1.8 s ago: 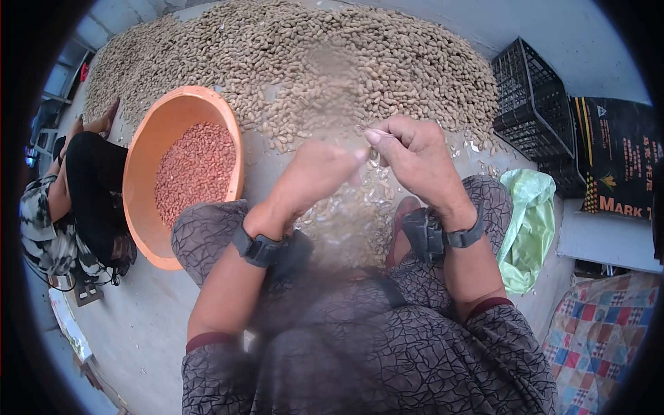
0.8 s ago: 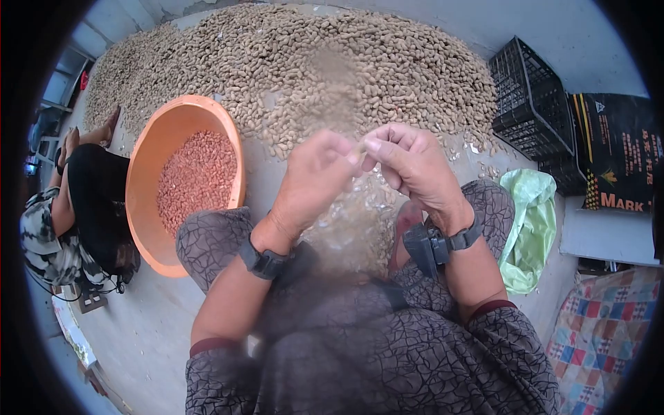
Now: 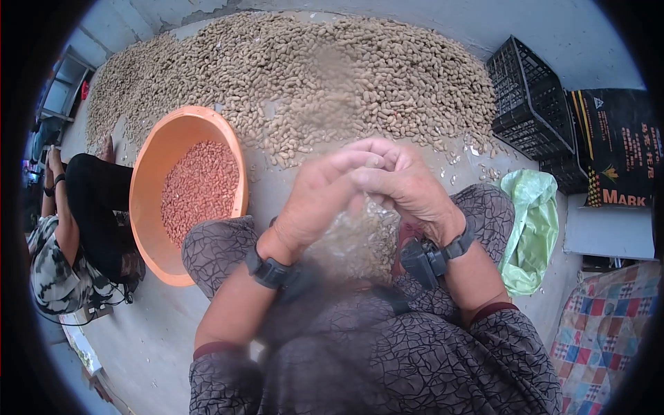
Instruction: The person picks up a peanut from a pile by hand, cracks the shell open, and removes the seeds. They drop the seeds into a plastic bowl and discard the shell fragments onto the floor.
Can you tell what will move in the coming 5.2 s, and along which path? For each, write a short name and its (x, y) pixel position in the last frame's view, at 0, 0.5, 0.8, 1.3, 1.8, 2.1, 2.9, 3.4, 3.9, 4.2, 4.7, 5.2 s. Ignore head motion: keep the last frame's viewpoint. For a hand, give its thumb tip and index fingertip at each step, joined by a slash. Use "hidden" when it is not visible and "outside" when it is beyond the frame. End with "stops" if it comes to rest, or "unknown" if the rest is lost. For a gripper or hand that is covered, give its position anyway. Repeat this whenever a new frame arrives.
peanut in shell: hidden hidden hidden hidden (350, 157) (346, 169) hidden hidden hidden hidden hidden hidden
left hand: (369, 174)/(384, 169) (364, 186)/(382, 170) (354, 184)/(381, 166) (361, 178)/(379, 176) (341, 153)/(355, 151) (341, 157)/(352, 164) (338, 141)/(347, 180) (343, 150)/(347, 176) (356, 161)/(369, 187) (333, 145)/(358, 150) (342, 142)/(347, 141) (350, 139)/(352, 131)
right hand: (356, 173)/(344, 156) (360, 160)/(345, 168) (358, 159)/(343, 167) (355, 167)/(338, 165) (360, 146)/(354, 149) (355, 162)/(345, 149) (348, 160)/(351, 179) (343, 171)/(349, 182) (380, 137)/(370, 165) (388, 137)/(368, 150) (356, 153)/(350, 152) (365, 145)/(359, 152)

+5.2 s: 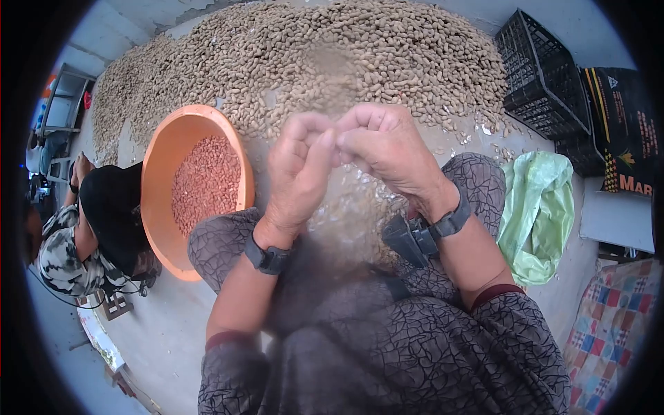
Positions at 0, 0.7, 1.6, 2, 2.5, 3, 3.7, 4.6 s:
peanut in shell: (335, 145) (344, 144) (346, 154) (343, 152) (334, 144) (335, 147) (338, 155) hidden
left hand: (329, 132)/(332, 123) (332, 137)/(340, 137) (334, 140)/(344, 145) (337, 136)/(345, 134) (324, 129)/(338, 116) (324, 129)/(335, 137) (318, 131)/(333, 147) (351, 154)/(356, 145)
right hand: (345, 138)/(340, 146) (348, 139)/(348, 143) (347, 143)/(350, 153) (356, 143)/(353, 147) (342, 140)/(338, 138) (347, 145)/(338, 138) (351, 148)/(345, 141) (349, 131)/(338, 151)

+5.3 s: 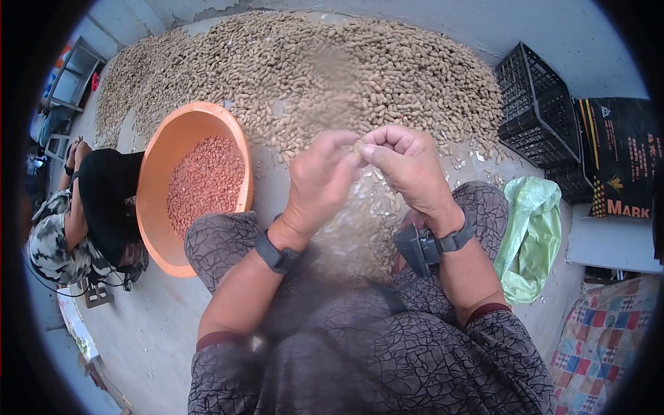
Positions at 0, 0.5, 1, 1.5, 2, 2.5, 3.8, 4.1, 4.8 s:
left hand: (355, 157)/(354, 139) (354, 150)/(359, 140) (354, 158)/(362, 155) (356, 153)/(361, 160) (352, 150)/(360, 152) (347, 150)/(359, 151) (349, 148)/(359, 158) (351, 151)/(363, 153) (347, 146)/(355, 152)

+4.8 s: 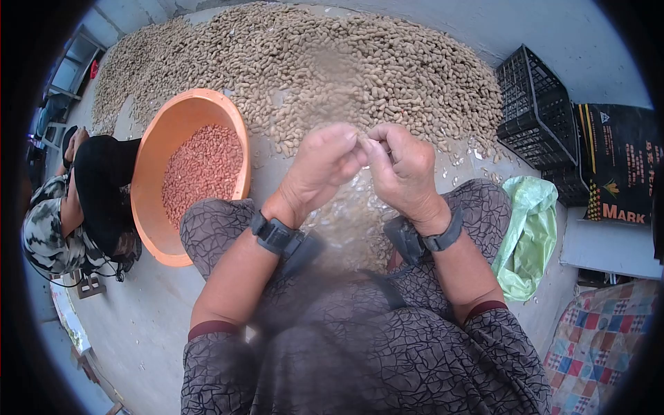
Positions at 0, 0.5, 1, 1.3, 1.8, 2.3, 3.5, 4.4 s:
left hand: (354, 132)/(361, 139) (355, 138)/(364, 138) (356, 141)/(368, 138) (358, 138)/(367, 143) (356, 139)/(364, 140) (344, 138)/(352, 154) (354, 138)/(357, 148) (358, 145)/(371, 140)
right hand: (370, 140)/(370, 139) (371, 142)/(369, 141) (369, 138)/(367, 139) (369, 137)/(370, 139) (374, 137)/(377, 136) (391, 123)/(376, 152) (364, 154)/(368, 141) (365, 145)/(355, 130)

